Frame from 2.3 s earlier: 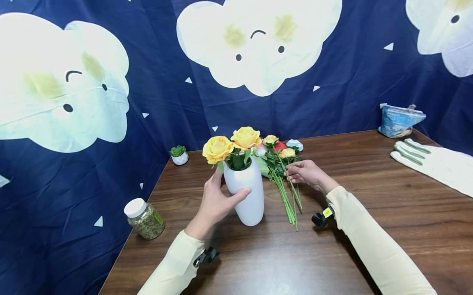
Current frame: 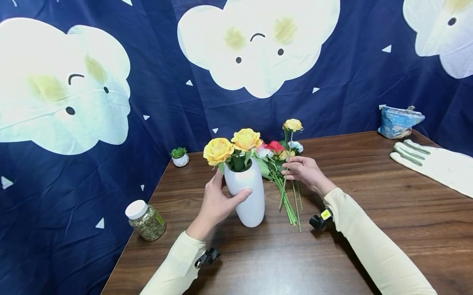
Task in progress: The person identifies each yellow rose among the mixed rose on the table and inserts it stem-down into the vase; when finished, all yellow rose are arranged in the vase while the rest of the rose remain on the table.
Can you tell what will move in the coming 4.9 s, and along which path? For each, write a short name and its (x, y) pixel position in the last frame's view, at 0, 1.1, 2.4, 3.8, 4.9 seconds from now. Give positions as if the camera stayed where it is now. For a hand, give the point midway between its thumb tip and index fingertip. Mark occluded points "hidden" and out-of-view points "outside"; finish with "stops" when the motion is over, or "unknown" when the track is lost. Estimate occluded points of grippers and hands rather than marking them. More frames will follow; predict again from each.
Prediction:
yellow rose: (292, 127) (318, 97) (365, 85) (374, 79) (283, 50)
right hand: (280, 165) (289, 140) (303, 122) (292, 127) (255, 124)

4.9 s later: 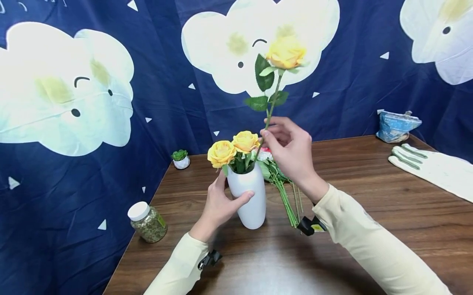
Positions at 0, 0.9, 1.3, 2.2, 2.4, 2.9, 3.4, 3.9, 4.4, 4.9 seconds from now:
yellow rose: (285, 56) (265, 98) (258, 104) (275, 118) (273, 123) (267, 124) (262, 127) (259, 128) stops
right hand: (258, 126) (246, 156) (242, 161) (246, 165) (249, 163) (248, 166) (246, 164) (245, 166) (288, 146) (297, 148)

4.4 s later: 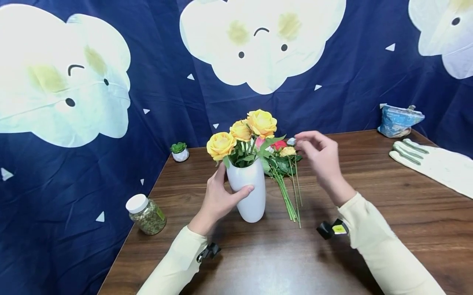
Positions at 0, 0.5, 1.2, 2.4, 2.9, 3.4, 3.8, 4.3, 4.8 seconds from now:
yellow rose: (288, 152) (288, 152) (288, 152) (296, 146) (302, 128) (320, 103) (349, 88) (385, 81) (405, 83)
right hand: (289, 141) (298, 143) (289, 175) (290, 179) (289, 162) (295, 143) (305, 128) (317, 120) (317, 123)

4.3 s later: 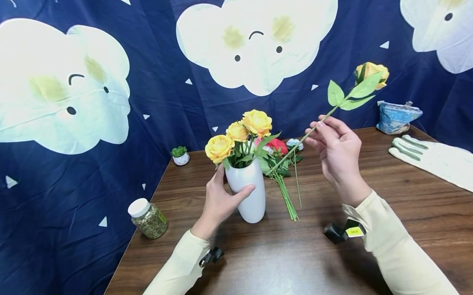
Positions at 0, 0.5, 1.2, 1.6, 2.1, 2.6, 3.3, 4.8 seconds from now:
yellow rose: (370, 79) (387, 79) (401, 84) (373, 95) (346, 106) (333, 106) (315, 90) (277, 112)
right hand: (312, 119) (311, 122) (299, 127) (280, 137) (265, 147) (262, 148) (260, 138) (250, 159)

